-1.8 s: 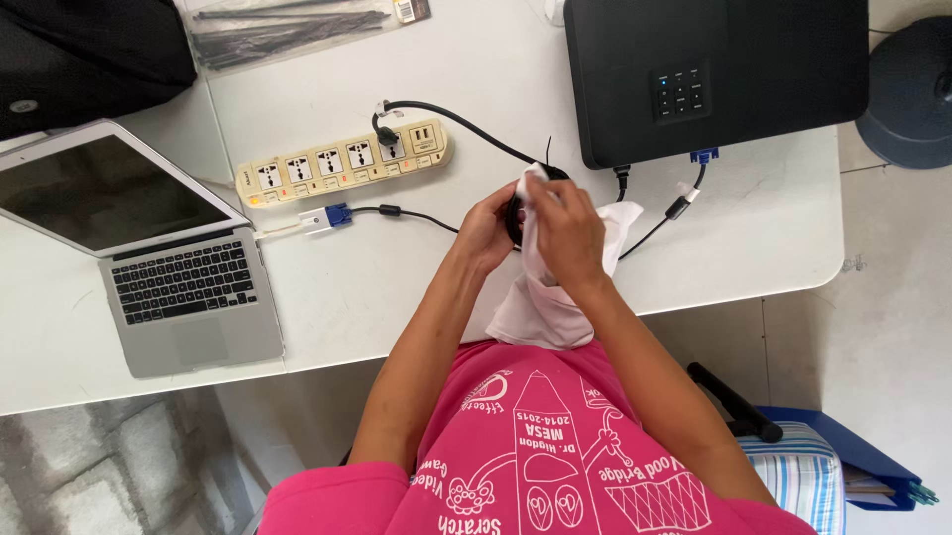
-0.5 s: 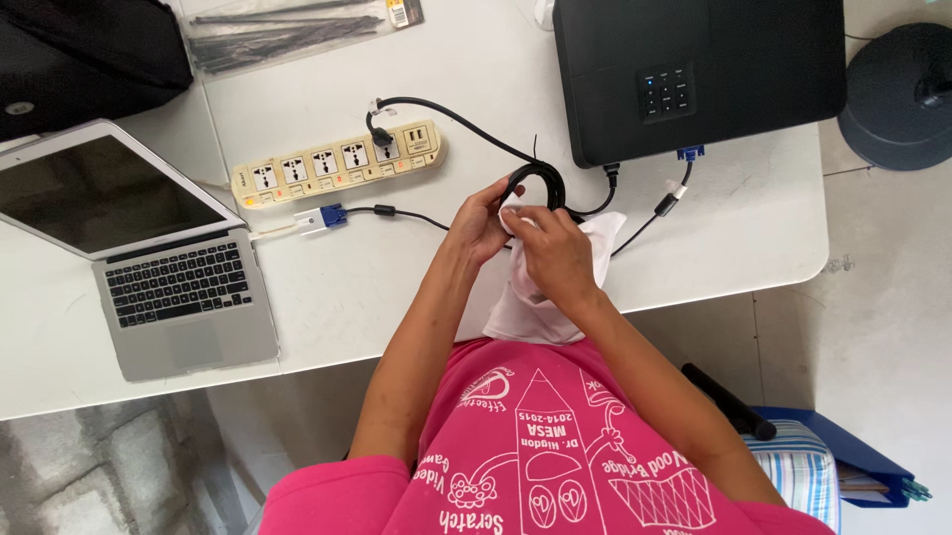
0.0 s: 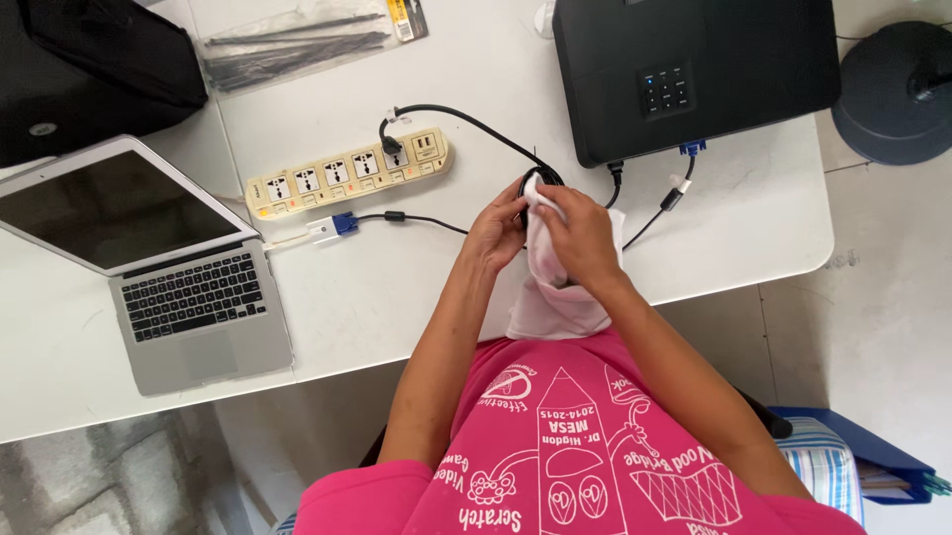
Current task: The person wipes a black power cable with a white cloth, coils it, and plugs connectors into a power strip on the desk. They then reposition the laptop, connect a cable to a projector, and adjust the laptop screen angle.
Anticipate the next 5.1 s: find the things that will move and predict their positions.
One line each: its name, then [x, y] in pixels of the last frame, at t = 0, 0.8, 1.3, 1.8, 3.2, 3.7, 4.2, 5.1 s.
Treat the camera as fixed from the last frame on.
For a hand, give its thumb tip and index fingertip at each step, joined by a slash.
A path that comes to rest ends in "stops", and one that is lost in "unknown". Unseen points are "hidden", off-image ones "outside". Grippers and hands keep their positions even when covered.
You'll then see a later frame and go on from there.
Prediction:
white cloth: [550, 279] [532, 291] [541, 299] [595, 297] [590, 306] [593, 307] [542, 305] [594, 302]
black power cable: [541, 174] [522, 174] [525, 208] [548, 218] [518, 209] [516, 210] [521, 213] [521, 217]
left hand: [523, 196]/[530, 176] [512, 181]/[522, 183] [510, 184]/[517, 190] [502, 190]/[513, 196] [494, 191]/[509, 194] [494, 188]/[504, 192] [497, 190]/[509, 194] [503, 192]/[522, 200]
right hand: [539, 206]/[539, 187] [531, 214]/[516, 193] [559, 246]/[544, 218] [532, 245]/[524, 214] [531, 248]/[533, 215] [545, 251]/[546, 222] [559, 254]/[559, 227] [543, 249]/[545, 230]

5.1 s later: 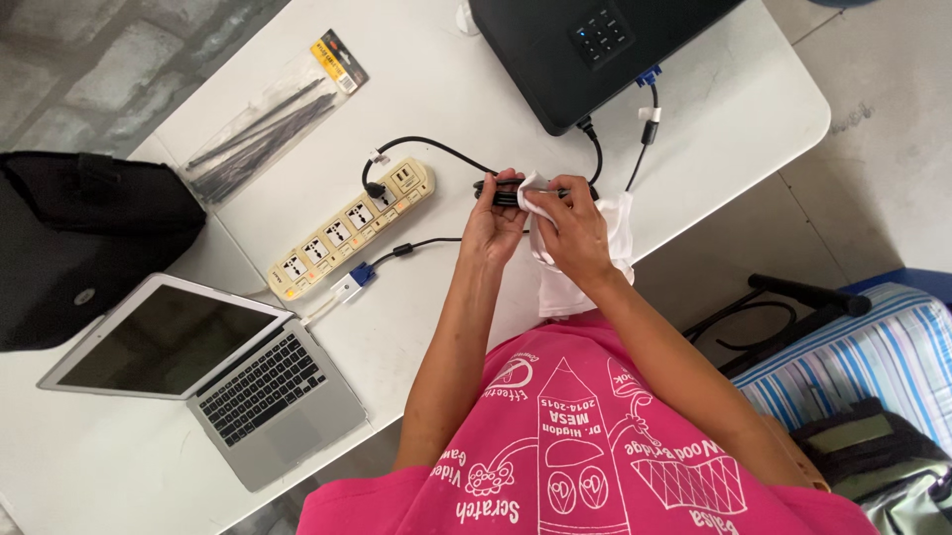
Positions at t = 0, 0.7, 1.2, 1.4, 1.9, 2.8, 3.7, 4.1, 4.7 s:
white cloth: [610, 241] [606, 248] [554, 279] [553, 285] [551, 278] [554, 278] [572, 256] [565, 249] [548, 272]
black power cable: [509, 192] [501, 194] [511, 193] [506, 193] [508, 195] [502, 193] [521, 181] [529, 161] [520, 164]
left hand: [486, 176]/[507, 174] [471, 180]/[494, 177] [466, 183]/[487, 179] [463, 185]/[483, 179] [462, 189]/[479, 185] [473, 179]/[517, 178] [479, 183]/[504, 181] [502, 185]/[506, 191] [498, 190]/[498, 178]
right hand: [538, 212]/[530, 194] [534, 225]/[520, 207] [552, 205]/[543, 187] [543, 217]/[535, 198] [545, 203]/[541, 187] [527, 213]/[525, 170] [558, 183]/[556, 157] [569, 176]/[567, 144] [522, 207]/[509, 180]

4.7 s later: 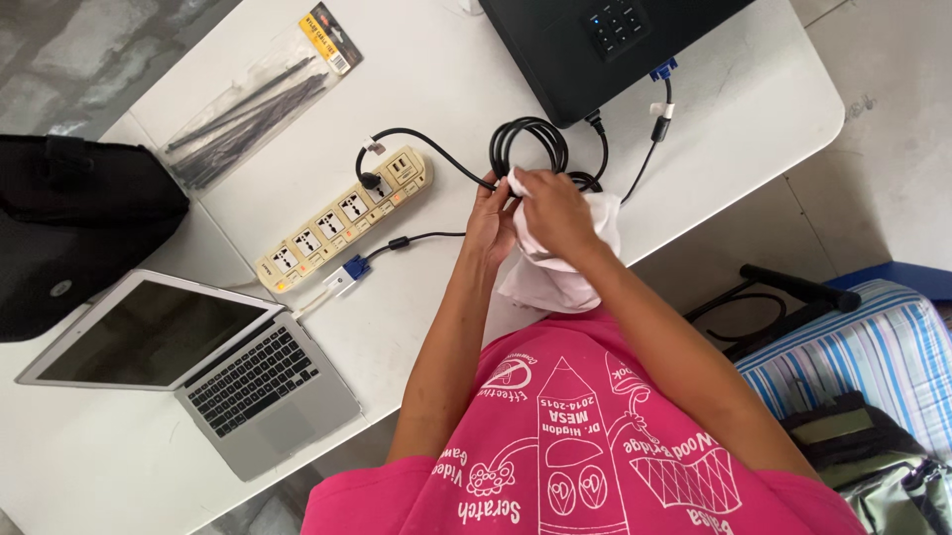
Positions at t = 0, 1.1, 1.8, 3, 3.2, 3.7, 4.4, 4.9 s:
white cloth: [553, 267] [559, 267] [557, 262] [543, 270] [551, 265] [541, 283] [541, 280] [540, 269]
left hand: [503, 179]/[502, 167] [504, 197]/[503, 187] [500, 196]/[498, 188] [492, 189]/[495, 177] [495, 191]/[499, 179] [494, 190]/[499, 176] [502, 189]/[503, 170] [501, 186]/[504, 171]
right hand: [529, 199]/[516, 171] [553, 195]/[542, 170] [557, 199]/[536, 187] [549, 214]/[541, 190] [565, 201]/[552, 180] [524, 216]/[509, 196] [513, 208]/[495, 179] [509, 190]/[489, 156]

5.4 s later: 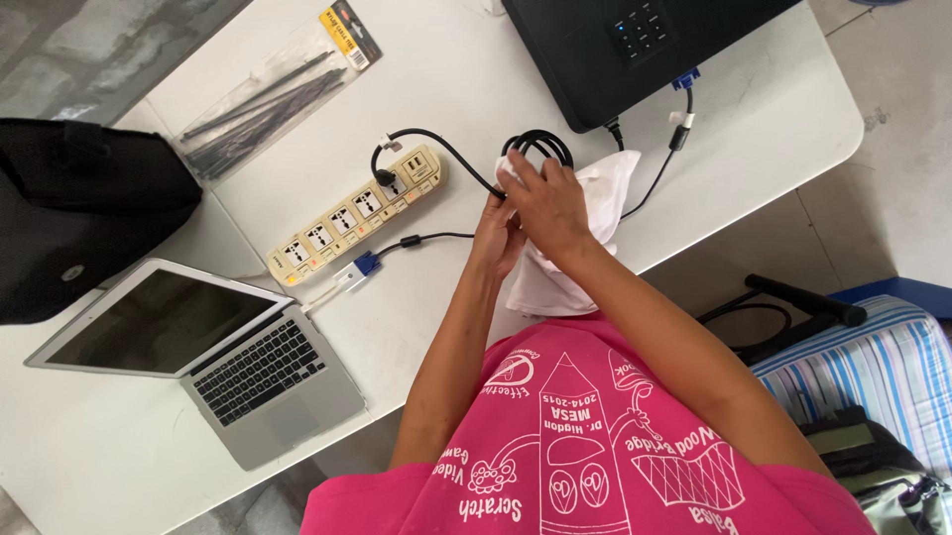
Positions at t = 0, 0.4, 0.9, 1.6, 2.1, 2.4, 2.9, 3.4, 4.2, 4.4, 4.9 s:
white cloth: [550, 275] [550, 276] [555, 269] [555, 269] [545, 279] [553, 271] [545, 279] [551, 269] [561, 270] [559, 274] [576, 267]
black power cable: [535, 147] [537, 148] [543, 144] [543, 145] [535, 163] [530, 168] [530, 169] [535, 174] stops
left hand: [516, 192]/[518, 177] [517, 193]/[522, 178] [522, 196]/[526, 178] [511, 188]/[523, 183] [498, 183]/[514, 184] [502, 184]/[509, 188] [502, 184]/[510, 180] [504, 192]/[515, 187] [513, 194]/[508, 167] stops
right hand: [524, 201]/[503, 171] [522, 204]/[504, 180] [529, 191]/[513, 162] [534, 190]/[514, 162] [555, 229]/[528, 204] [574, 213]/[551, 193] [560, 225]/[541, 200] [573, 217]/[550, 196] [581, 221]/[554, 199] [576, 227]/[550, 204] [589, 195]/[567, 169]

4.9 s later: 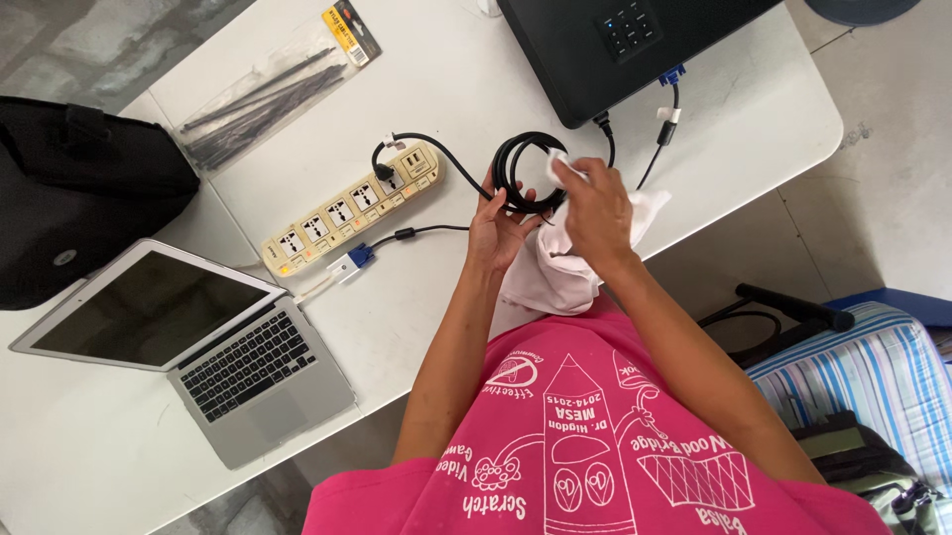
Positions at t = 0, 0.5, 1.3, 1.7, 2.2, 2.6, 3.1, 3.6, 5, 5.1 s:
white cloth: [562, 262] [558, 259] [560, 261] [551, 276] [541, 270] [585, 212] [574, 206] [529, 256] [428, 239] [424, 235]
black power cable: [530, 172] [524, 186] [527, 192] [539, 158] [537, 153] [536, 151] [530, 150] [517, 144] [492, 149] [494, 145]
left hand: [503, 190]/[496, 165] [516, 195]/[512, 168] [521, 200]/[519, 174] [497, 181]/[521, 169] [472, 174]/[495, 146] [457, 185]/[495, 153] [447, 182]/[488, 153] [428, 141]/[427, 123] [398, 133]/[419, 136] [399, 133]/[421, 135]
right hand: [576, 191]/[556, 164] [536, 180]/[514, 159] [545, 183]/[517, 160] [533, 210]/[510, 182] [541, 216]/[519, 190] [508, 200]/[491, 171] [500, 185]/[482, 163] [495, 183]/[481, 163] [452, 171]/[454, 156] [443, 161]/[446, 148]

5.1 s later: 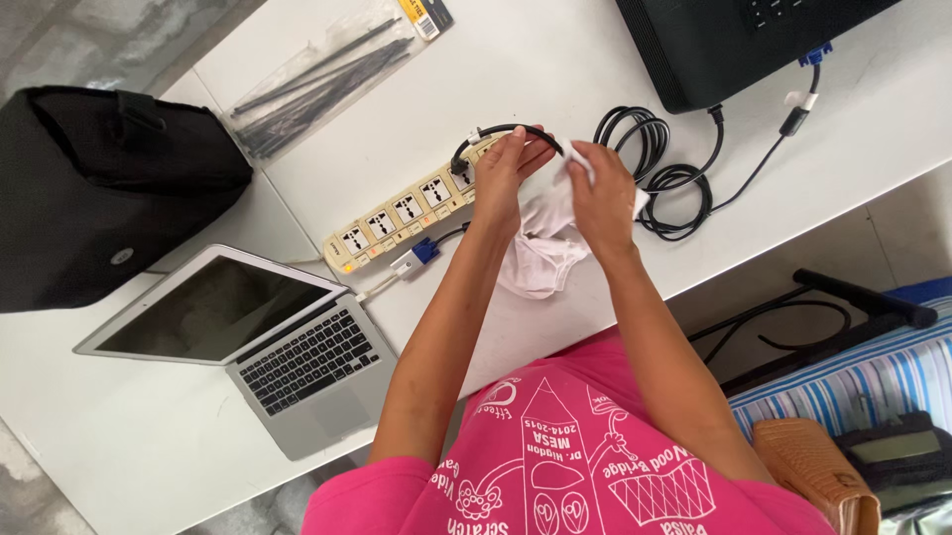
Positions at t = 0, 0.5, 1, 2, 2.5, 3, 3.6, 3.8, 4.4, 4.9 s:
white cloth: [547, 241] [568, 224] [582, 206] [577, 206] [563, 210] [564, 215] [560, 217] [562, 219] [586, 244] [581, 239]
black power cable: [629, 141] [644, 123] [665, 105] [663, 104] [658, 113] [655, 120] [658, 121] [656, 124] [643, 137] [639, 132]
left hand: [519, 130]/[539, 130] [528, 121]/[550, 120] [545, 118]/[564, 116] [508, 157]/[503, 150] [502, 142]/[502, 133] [506, 145]/[507, 134] [510, 147]/[509, 139] [519, 143]/[518, 130] [534, 150]/[531, 128] [520, 152]/[514, 115]
right hand: [572, 160]/[576, 145] [588, 150]/[590, 133] [585, 126]/[583, 108] [573, 118]/[570, 100] [536, 130]/[533, 112] [560, 128]/[559, 111] [551, 126]/[547, 110] [558, 129]/[557, 112] [611, 191]/[608, 174] [598, 175]/[598, 154]

